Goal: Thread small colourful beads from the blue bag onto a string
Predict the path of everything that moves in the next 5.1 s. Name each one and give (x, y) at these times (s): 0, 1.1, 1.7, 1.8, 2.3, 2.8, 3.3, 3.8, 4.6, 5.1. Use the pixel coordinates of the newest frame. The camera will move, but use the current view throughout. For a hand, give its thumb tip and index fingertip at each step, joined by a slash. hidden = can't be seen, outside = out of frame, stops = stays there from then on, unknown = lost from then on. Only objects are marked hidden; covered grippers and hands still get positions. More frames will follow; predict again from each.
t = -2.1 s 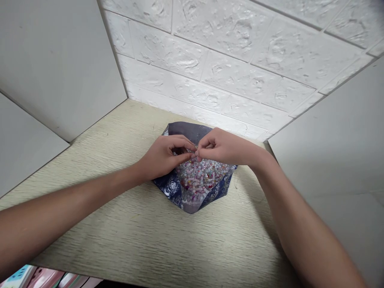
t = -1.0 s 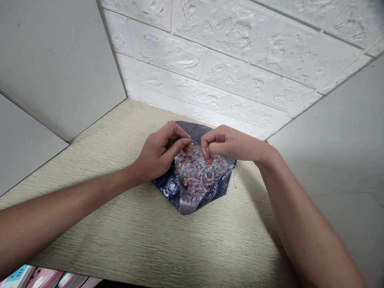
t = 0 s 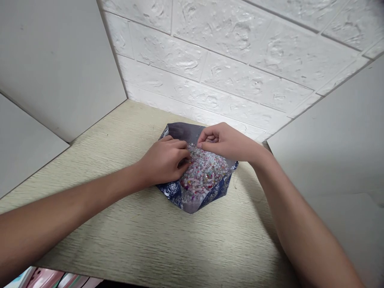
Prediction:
string of small colourful beads: (197, 146) (199, 144) (202, 149) (202, 149) (203, 154) (202, 153) (197, 148) (195, 146) (195, 141) (194, 130)
left hand: (189, 163)/(187, 162) (196, 150)/(193, 150) (191, 158)/(192, 157) (192, 158)/(192, 157) (192, 160)/(193, 157) (193, 161)/(194, 157) (192, 156)/(195, 152) (192, 151)/(193, 145) (183, 137)/(188, 137) (174, 113)/(174, 124)
right hand: (202, 148)/(201, 151) (204, 144)/(205, 146) (206, 152)/(209, 155) (207, 152)/(210, 154) (207, 158)/(211, 159) (205, 156)/(209, 159) (200, 151)/(202, 155) (197, 153)/(199, 154) (206, 142)/(206, 151) (200, 146)/(213, 150)

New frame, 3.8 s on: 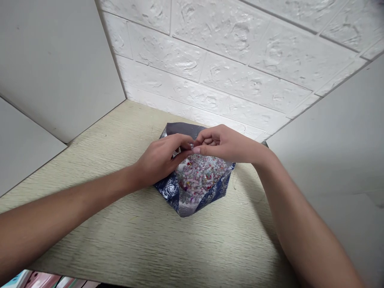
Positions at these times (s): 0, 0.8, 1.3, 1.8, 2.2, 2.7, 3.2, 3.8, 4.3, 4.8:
string of small colourful beads: (194, 147) (193, 142) (192, 131) (198, 127) (207, 147) (186, 139) (182, 154) (188, 154) hidden hidden
left hand: (191, 152)/(192, 146) (182, 138)/(187, 138) (173, 114)/(173, 125) (162, 95)/(164, 102) (182, 139)/(185, 139) (177, 135)/(181, 136) (176, 135)/(183, 135) (183, 146)/(188, 149) (183, 150)/(188, 152) (183, 151)/(187, 153)
right hand: (196, 154)/(198, 155) (205, 143)/(205, 151) (199, 147)/(212, 151) (219, 143)/(225, 149) (217, 143)/(210, 144) (190, 136)/(194, 141) (185, 171)/(193, 180) (191, 171)/(197, 179) (182, 124)/(185, 130) (181, 131)/(183, 137)

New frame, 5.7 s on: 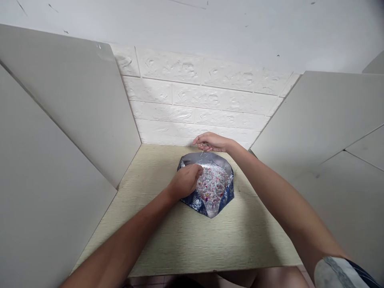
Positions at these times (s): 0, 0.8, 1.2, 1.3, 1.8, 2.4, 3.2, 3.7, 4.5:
string of small colourful beads: (203, 146) (206, 141) (210, 135) (207, 136) (204, 144) (201, 150) (221, 149) (225, 162) (215, 151)
left hand: (200, 173)/(202, 175) (207, 177)/(207, 181) (209, 179)/(207, 184) (209, 178)/(207, 183) (204, 173)/(204, 177) (196, 164)/(197, 164) (225, 119)/(225, 121) (216, 106)/(216, 112) (215, 122)/(214, 127)
right hand: (197, 144)/(193, 146) (209, 133)/(203, 134) (210, 120)/(205, 120) (208, 122)/(203, 121) (201, 130)/(196, 131) (205, 140)/(202, 140) (222, 135)/(214, 145) (223, 132)/(218, 144) (215, 149)/(224, 160)

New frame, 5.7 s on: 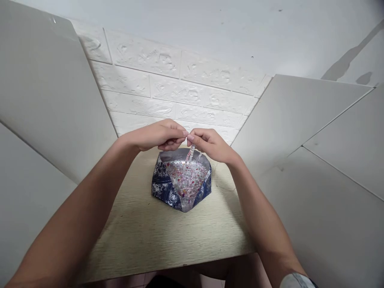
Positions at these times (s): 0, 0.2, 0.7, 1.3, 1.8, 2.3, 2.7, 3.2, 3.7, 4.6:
string of small colourful beads: (191, 151) (190, 146) (187, 130) (194, 145) (185, 118) (192, 131) (186, 132) (185, 121) (180, 141) (190, 133)
left hand: (191, 137)/(175, 145) (192, 122)/(186, 135) (170, 80)/(183, 97) (199, 120)/(192, 129) (174, 93)/(168, 109) (195, 109)/(185, 123) (192, 120)/(185, 129) (184, 101)/(181, 119) (192, 132)/(183, 141) (193, 116)/(185, 127)
right hand: (188, 136)/(189, 147) (188, 137)/(186, 144) (190, 170)/(185, 171) (191, 130)/(192, 137) (184, 153)/(185, 163) (196, 122)/(200, 140) (196, 123)/(196, 139) (184, 150)/(195, 162) (191, 136)/(195, 150) (197, 123)/(207, 140)

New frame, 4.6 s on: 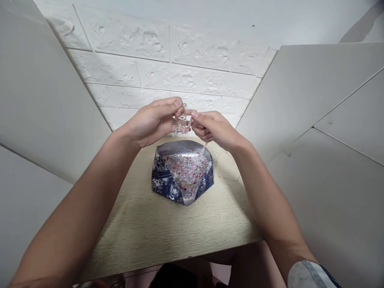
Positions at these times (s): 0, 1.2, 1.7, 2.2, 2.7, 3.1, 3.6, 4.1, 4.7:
string of small colourful beads: (182, 122) (182, 136) (184, 114) (164, 89) (169, 98) (181, 129) (176, 102) (162, 85) (179, 122)
left hand: (184, 102)/(176, 115) (190, 124)/(179, 135) (175, 93)/(166, 109) (142, 67)/(140, 85) (153, 75)/(151, 91) (189, 116)/(183, 126) (165, 76)/(159, 91) (137, 61)/(136, 76) (181, 105)/(176, 114)
right hand: (190, 109)/(203, 128) (189, 135)/(198, 149) (193, 121)/(202, 137) (186, 148)/(192, 157) (182, 141)/(199, 149) (190, 111)/(195, 126) (191, 135)/(193, 146) (190, 151)/(189, 164) (193, 136)/(192, 140)

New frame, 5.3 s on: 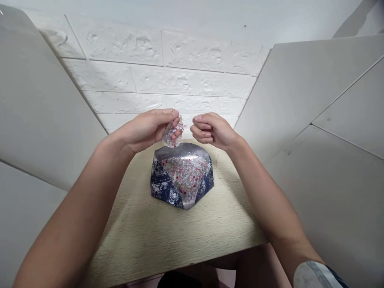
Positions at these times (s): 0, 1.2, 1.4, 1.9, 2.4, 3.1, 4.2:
string of small colourful beads: (173, 132) (173, 139) (173, 138) (177, 149) (177, 150) (172, 162) (174, 162)
left hand: (182, 116)/(174, 126) (181, 122)/(175, 131) (182, 124)/(173, 131) (188, 137)/(179, 144) (190, 142)/(184, 150) (172, 146)/(165, 161) (165, 149)/(162, 165)
right hand: (192, 122)/(209, 131) (173, 141)/(181, 157) (174, 139)/(190, 151) (182, 156)/(190, 161) (194, 152)/(200, 158) (192, 156)/(197, 161) (190, 175)/(188, 179)

